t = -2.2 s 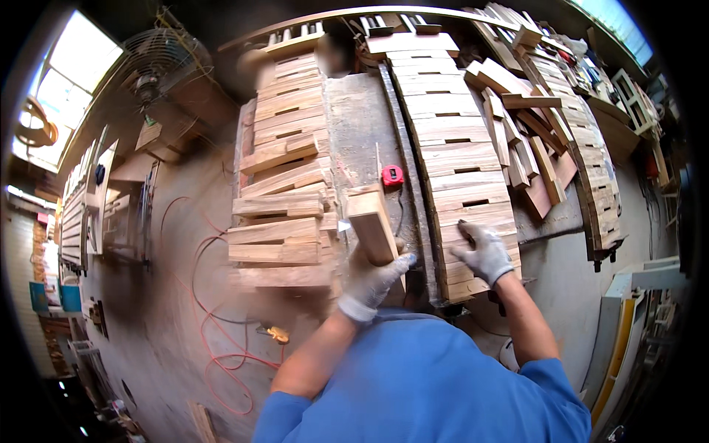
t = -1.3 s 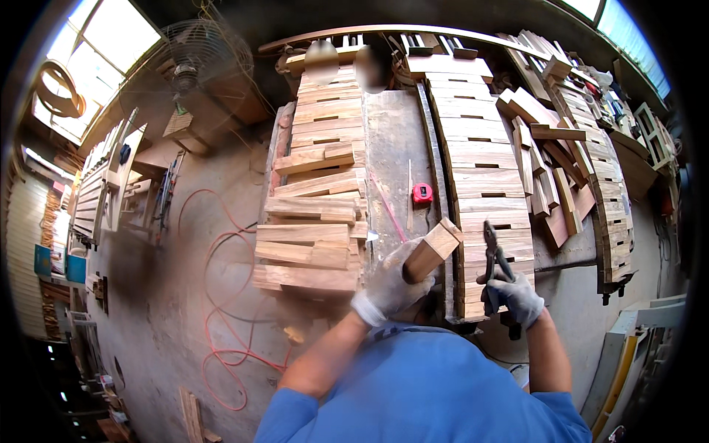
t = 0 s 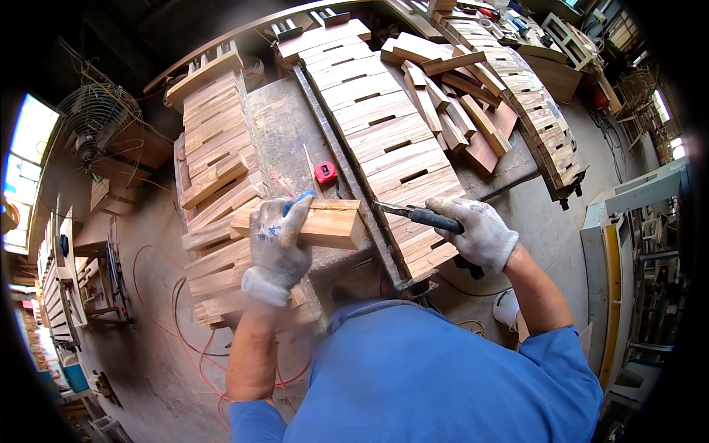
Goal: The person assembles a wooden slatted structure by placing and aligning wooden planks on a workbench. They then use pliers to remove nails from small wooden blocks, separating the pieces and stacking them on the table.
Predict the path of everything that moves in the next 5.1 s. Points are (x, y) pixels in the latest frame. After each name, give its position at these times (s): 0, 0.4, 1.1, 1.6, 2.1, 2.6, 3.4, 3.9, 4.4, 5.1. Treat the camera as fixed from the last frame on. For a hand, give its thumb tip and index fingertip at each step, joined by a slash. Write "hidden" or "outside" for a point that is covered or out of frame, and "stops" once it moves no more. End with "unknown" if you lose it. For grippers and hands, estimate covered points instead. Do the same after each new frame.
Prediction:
pliers with dark handles: (421, 216) (418, 218) (412, 224) (407, 225) (413, 225) (411, 248) (392, 216) (384, 229) (383, 232) (376, 230)
stepped wooden block: (304, 224) (292, 224) (296, 227) (297, 228) (303, 229) (308, 231) (356, 211) (335, 220) (342, 219) (343, 213)
left hand: (300, 234)/(311, 195) (294, 231)/(310, 198) (294, 235)/(308, 199) (295, 236)/(309, 199) (299, 237)/(316, 202) (295, 238)/(313, 208) (376, 264)/(369, 234) (358, 246)/(357, 229) (370, 243)/(363, 233) (374, 238)/(358, 232)
right hand: (443, 229)/(432, 203) (440, 230)/(429, 206) (437, 233)/(425, 212) (437, 233)/(421, 209) (444, 231)/(425, 203) (424, 273)/(422, 270) (389, 250)/(378, 252) (390, 252)/(392, 253) (391, 258)/(393, 262) (381, 257)/(381, 265)

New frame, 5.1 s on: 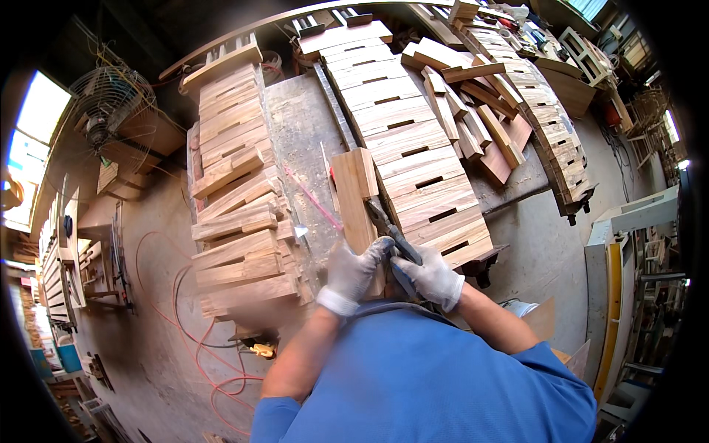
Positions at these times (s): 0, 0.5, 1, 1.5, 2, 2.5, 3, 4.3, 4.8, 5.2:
pliers with dark handles: (391, 234) (395, 234) (415, 262) (439, 230) (437, 222) (434, 219) (429, 223) (521, 315) (547, 274) (560, 228)
stepped wooden block: (358, 214) (358, 212) (374, 224) (311, 218) (216, 253) (233, 245) (240, 244) stops
left hand: (389, 241)/(373, 234) (390, 245)/(365, 230) (361, 270)/(346, 223) (327, 277)/(321, 248) (219, 289)/(199, 259) (220, 264)/(215, 238) (205, 249)/(215, 231) (430, 276)/(431, 268) (412, 275)/(413, 271) (377, 255)/(366, 268)
right hand: (394, 260)/(393, 268) (398, 256)/(398, 271) (422, 293)/(420, 296) (450, 248)/(457, 244) (448, 235)/(452, 230) (448, 235)/(453, 229) (445, 236)/(448, 232) (511, 322)/(504, 316) (543, 283)/(534, 278) (558, 245)/(554, 246)

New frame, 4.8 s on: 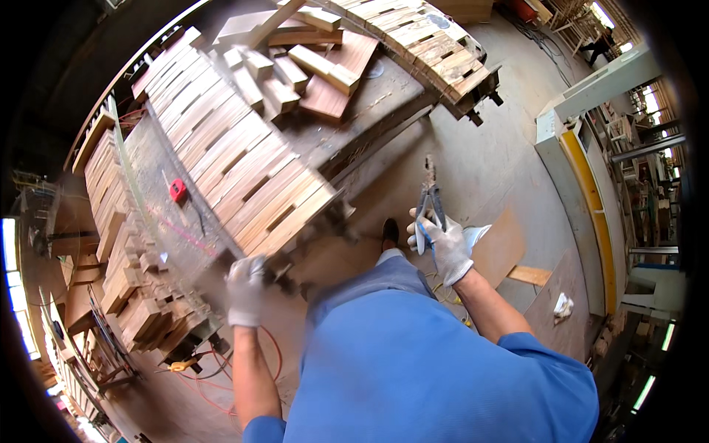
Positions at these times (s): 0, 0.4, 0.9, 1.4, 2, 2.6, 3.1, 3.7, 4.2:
pliers with dark handles: (430, 202) (427, 135) (412, 129) (376, 114) (388, 76) (367, 31) (318, 15) (333, 38) (347, 17)
stepped wooden block: (323, 69) (323, 69) (323, 69) (323, 69) (323, 69) (329, 75) (232, 110) (227, 123) (227, 123)
stepped wooden block: (243, 79) (243, 79) (243, 79) (243, 79) (243, 79) (243, 79) (243, 79) (236, 76) (227, 86)
stepped wooden block: hidden (304, 18) (304, 18) (304, 18) (304, 18) (304, 18) (303, 18) (312, 36) (321, 31)
brown wooden block: (275, 22) (275, 22) (275, 22) (275, 22) (275, 22) (275, 22) (275, 22) (296, 28) (307, 17)
left hand: (257, 262)/(260, 257) (227, 254)/(232, 267) (235, 263)/(228, 268) (241, 263)/(245, 281) (332, 110)/(304, 114) (346, 101)/(336, 100) (267, 136)/(243, 145) (267, 75)/(239, 87) (269, 70)/(232, 81)
right hand: (423, 216)/(413, 213) (430, 157)/(426, 161) (416, 153)/(415, 159) (390, 134)/(385, 139) (402, 88)/(401, 93) (373, 42)/(375, 46) (319, 28)/(328, 24) (349, 49)/(339, 34) (355, 33)/(351, 29)

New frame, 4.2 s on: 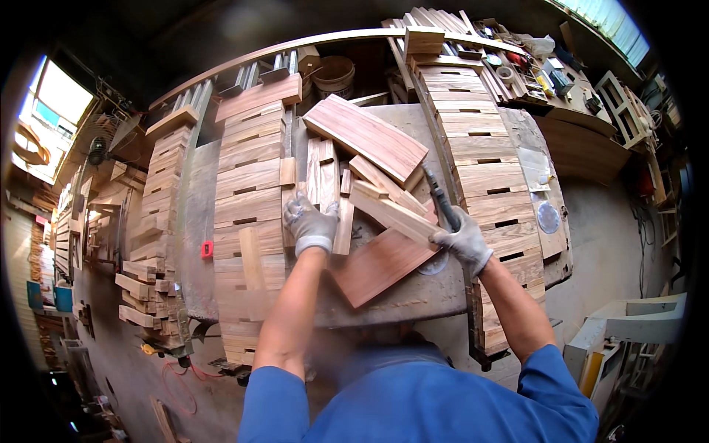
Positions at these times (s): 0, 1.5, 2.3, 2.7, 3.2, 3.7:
pliers with dark handles: (441, 202) (384, 193) (376, 206) (391, 205) (385, 209) (384, 208)
stepped wooden block: (289, 194) (308, 210) (313, 191) (329, 210) stops
stepped wooden block: (394, 216) (360, 198) (347, 202) (361, 203) (356, 202) (356, 199)
brown wooden block: (390, 187) (376, 194) (364, 201) (375, 200) stops
left hand: (335, 204)/(295, 192) (319, 207)/(307, 225) (314, 191)/(306, 186) (332, 220)/(307, 220) (313, 209)/(299, 226) (318, 204)/(303, 213)
right hand: (431, 236)/(437, 217) (383, 189)/(376, 205) (368, 203)/(363, 211) (384, 204)/(384, 213) (378, 209)/(380, 217) (377, 207)/(377, 216)

